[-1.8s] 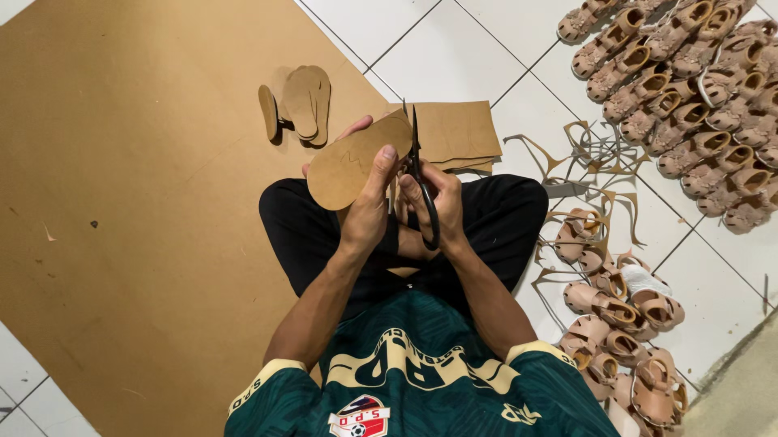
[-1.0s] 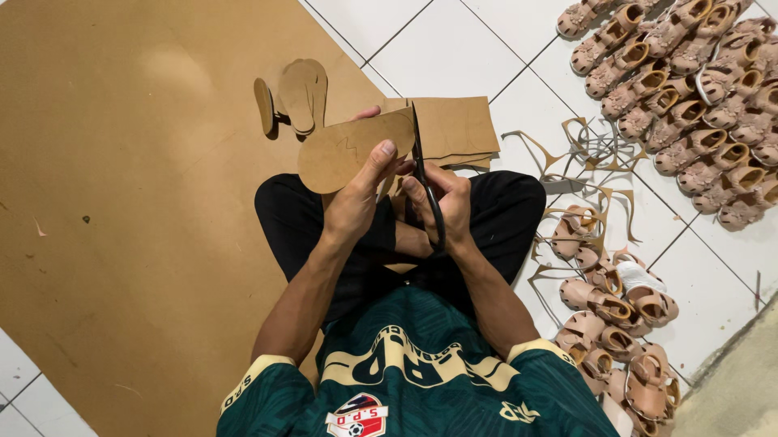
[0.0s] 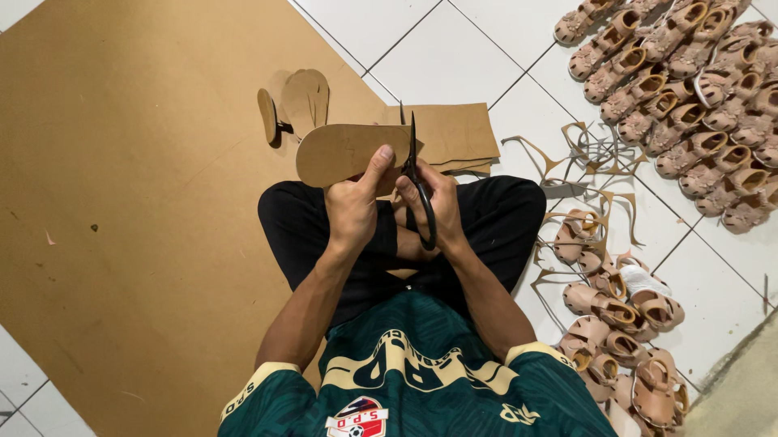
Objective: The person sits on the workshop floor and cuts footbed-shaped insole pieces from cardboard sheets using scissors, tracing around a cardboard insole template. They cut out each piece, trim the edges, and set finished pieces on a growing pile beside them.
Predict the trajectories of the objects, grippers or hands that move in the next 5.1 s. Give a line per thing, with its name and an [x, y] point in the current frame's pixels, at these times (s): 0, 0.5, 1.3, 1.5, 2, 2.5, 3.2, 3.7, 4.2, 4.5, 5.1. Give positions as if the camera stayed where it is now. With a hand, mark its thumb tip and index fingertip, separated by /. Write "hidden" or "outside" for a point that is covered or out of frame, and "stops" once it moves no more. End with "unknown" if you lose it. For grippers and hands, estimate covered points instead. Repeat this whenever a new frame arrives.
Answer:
black scissors: [413, 174] [432, 170] [427, 173] [419, 175] [414, 171] [407, 175] [417, 171] [419, 179] [415, 187] [428, 188] [425, 194]
cut cardboard insole: [350, 154] [368, 150] [356, 140] [347, 139] [346, 119] [338, 114] [350, 121] [354, 120] [350, 125] [367, 121] [364, 131]
left hand: [384, 152]/[385, 145] [403, 150]/[406, 146] [392, 151]/[394, 146] [385, 150]/[386, 151] [375, 134]/[372, 129] [370, 135]/[364, 131] [385, 143]/[383, 143] [386, 148]/[383, 142] [380, 155]/[377, 145] [396, 152]/[390, 144] [390, 162]/[384, 152]
right hand: [395, 180]/[397, 178] [415, 175]/[416, 178] [411, 186]/[406, 179] [404, 190]/[401, 181] [398, 182]/[395, 172] [392, 183]/[389, 157] [402, 179]/[400, 174] [404, 193]/[400, 181] [400, 203]/[396, 187] [413, 204]/[408, 190] [408, 209]/[411, 209]

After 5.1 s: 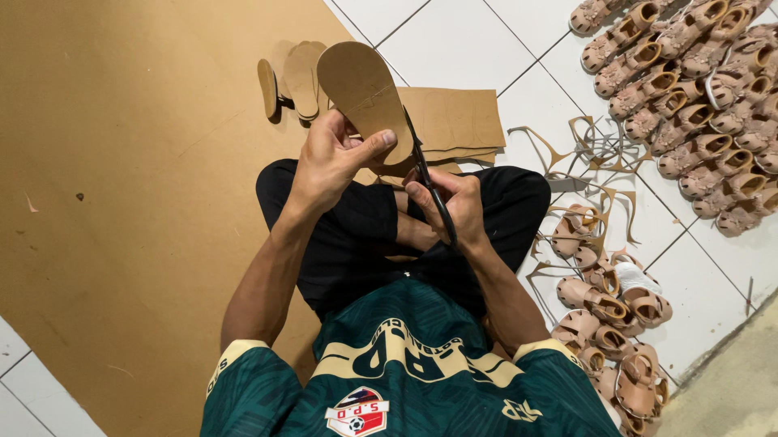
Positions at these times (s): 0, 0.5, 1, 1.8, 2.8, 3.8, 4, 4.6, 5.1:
black scissors: [423, 171] [412, 173] [442, 163] [474, 138] [472, 153] [511, 131] [512, 130] [455, 172] [442, 190]
cut cardboard insole: [363, 101] [355, 103] [316, 86] [396, 174] [411, 175] [427, 143] [419, 138] [395, 175] [402, 199]
left hand: [389, 135]/[383, 125] [377, 136]/[373, 121] [340, 104]/[339, 88] [384, 149]/[377, 117] [400, 162]/[398, 143] [398, 170]/[389, 156] [399, 172]/[391, 161] [384, 147]/[387, 132] [399, 175]/[402, 157]
right hand: [406, 185]/[409, 187] [399, 182]/[400, 188] [427, 172]/[423, 161] [424, 159]/[437, 129] [441, 160]/[442, 144] [466, 129]/[490, 107] [468, 129]/[487, 105] [434, 182]/[453, 154] [433, 205]/[440, 175]

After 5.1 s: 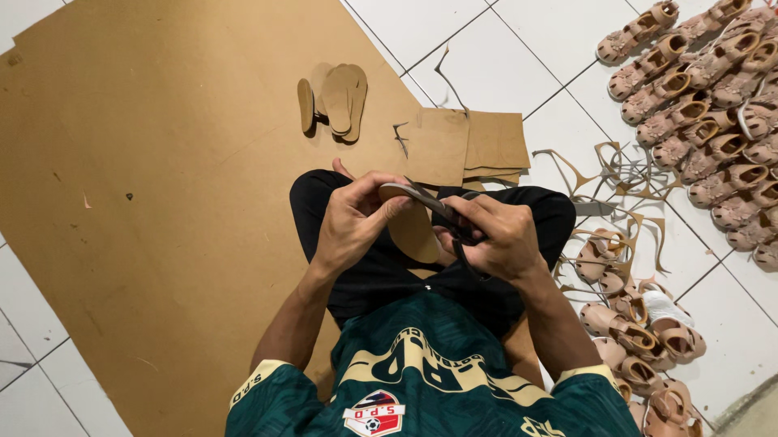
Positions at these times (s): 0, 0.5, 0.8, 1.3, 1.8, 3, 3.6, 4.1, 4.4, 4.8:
black scissors: [447, 216] [445, 224] [445, 227] [489, 211] [529, 236] [459, 206] [441, 191] [443, 192] stops
cut cardboard insole: [410, 225] [401, 234] [388, 234] [322, 70] [348, 96] stops
cardboard sheet with traced insole outlines: [436, 146] [436, 146] [436, 146] [436, 146] [449, 148] [404, 52] [420, 94] [428, 104] [438, 112] [436, 113]
left hand: [405, 203]/[408, 186] [404, 217]/[405, 198] [401, 218]/[404, 198] [297, 68]/[287, 77] [443, 174]/[415, 149] [393, 78]/[386, 58] [403, 132]/[396, 103] [409, 129]/[395, 97] [416, 139]/[405, 105] [410, 121]/[407, 97]
right hand: [439, 231]/[445, 202] [443, 248]/[452, 218] [446, 254]/[456, 223] [469, 218]/[481, 204] [500, 240]/[515, 233] [443, 211]/[449, 199] [427, 197]/[424, 182] [431, 200]/[430, 194] stops

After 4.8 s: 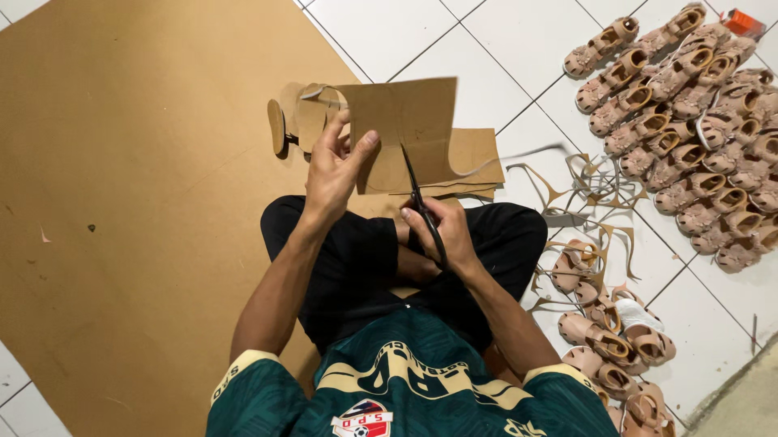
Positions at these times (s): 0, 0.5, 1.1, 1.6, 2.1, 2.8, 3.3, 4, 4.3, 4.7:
black scissors: [418, 200] [428, 198] [434, 204] [432, 192] [430, 192] [427, 193] [426, 185] [424, 185] [422, 187] [422, 191]
cardboard sheet with traced insole outlines: [399, 134] [402, 150] [404, 153] [407, 167] [405, 170] [401, 189] [400, 191] [388, 195] [381, 196] [364, 184]
left hand: [376, 138]/[373, 113] [388, 151]/[382, 128] [396, 155]/[392, 137] [398, 146]/[394, 137] [393, 144]/[395, 134] [398, 161]/[398, 140] [403, 164]/[398, 131] [398, 165]/[400, 148] [398, 166]/[390, 157] [379, 153]/[386, 134]
right hand: [407, 211]/[408, 210] [409, 205]/[408, 201] [414, 205]/[413, 199] [415, 200]/[409, 187] [412, 207]/[409, 198] [407, 209]/[406, 188] [409, 200]/[408, 182] [412, 197]/[412, 191] [412, 199]/[411, 196] [411, 203]/[411, 197]

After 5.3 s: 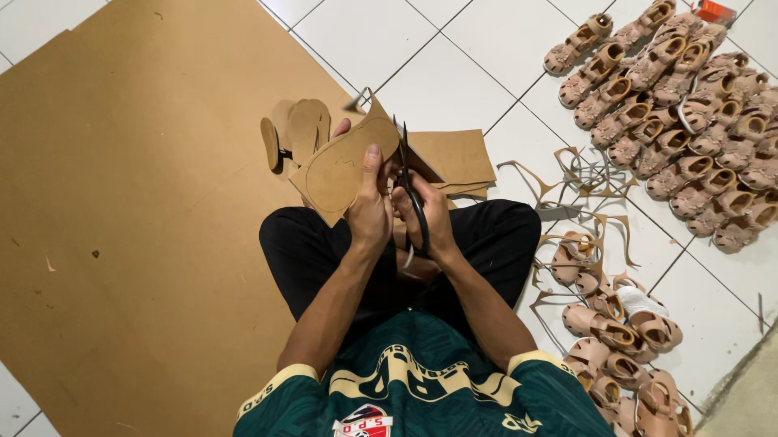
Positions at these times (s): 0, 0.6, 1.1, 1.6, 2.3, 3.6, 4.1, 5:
black scissors: [406, 180] [407, 178] [411, 179] [410, 183] [399, 184] [404, 188] [400, 184] [400, 195]
cardboard sheet with traced insole outlines: [346, 166] [348, 173] [344, 169] [340, 167] [330, 161] [329, 156] [326, 139] [325, 136]
left hand: [371, 149]/[349, 122] [377, 161]/[358, 131] [376, 162]/[356, 128] [372, 163]/[358, 126] [358, 160]/[351, 137] [361, 164]/[363, 151] [363, 161]/[358, 158] [360, 165]/[362, 163]
right hand: [396, 190]/[390, 178] [395, 183]/[393, 189] [396, 188]/[395, 194] [396, 193]/[393, 191] [384, 195]/[387, 187] [389, 198]/[386, 190] [386, 193]/[388, 199] [385, 207]/[382, 197]

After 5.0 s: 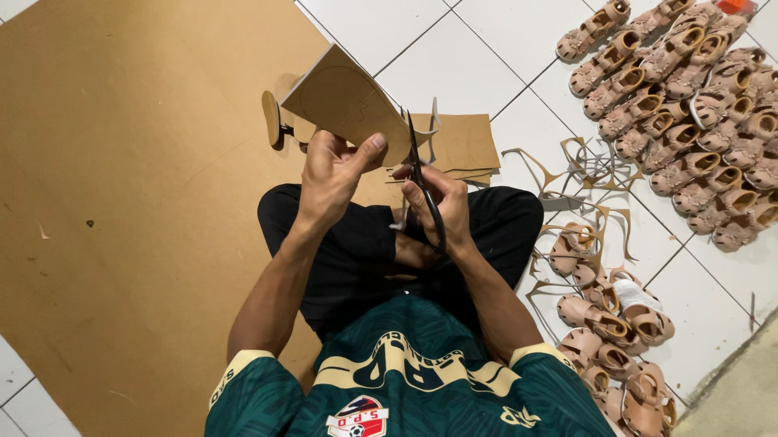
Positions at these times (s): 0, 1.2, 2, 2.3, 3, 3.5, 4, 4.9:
black scissors: [417, 174] [417, 189] [412, 200] [418, 200] [415, 201] [420, 196] stops
cardboard sheet with traced insole outlines: [346, 106] [370, 125] [369, 143] [378, 151] [378, 156] [388, 173] [392, 183] [393, 197]
left hand: [381, 138]/[382, 137] [380, 141]/[375, 127] [371, 141]/[366, 131] [381, 150]/[377, 140] [372, 138]/[370, 133] [384, 155]/[384, 146] [391, 164]/[391, 158] [396, 179]/[399, 165]
right hand: [402, 183]/[398, 175] [403, 196]/[409, 207] [397, 205]/[398, 191] [396, 198]/[398, 190] [399, 202]/[398, 194] [407, 201]/[400, 190] [408, 203]/[404, 190] [413, 210]/[412, 201]

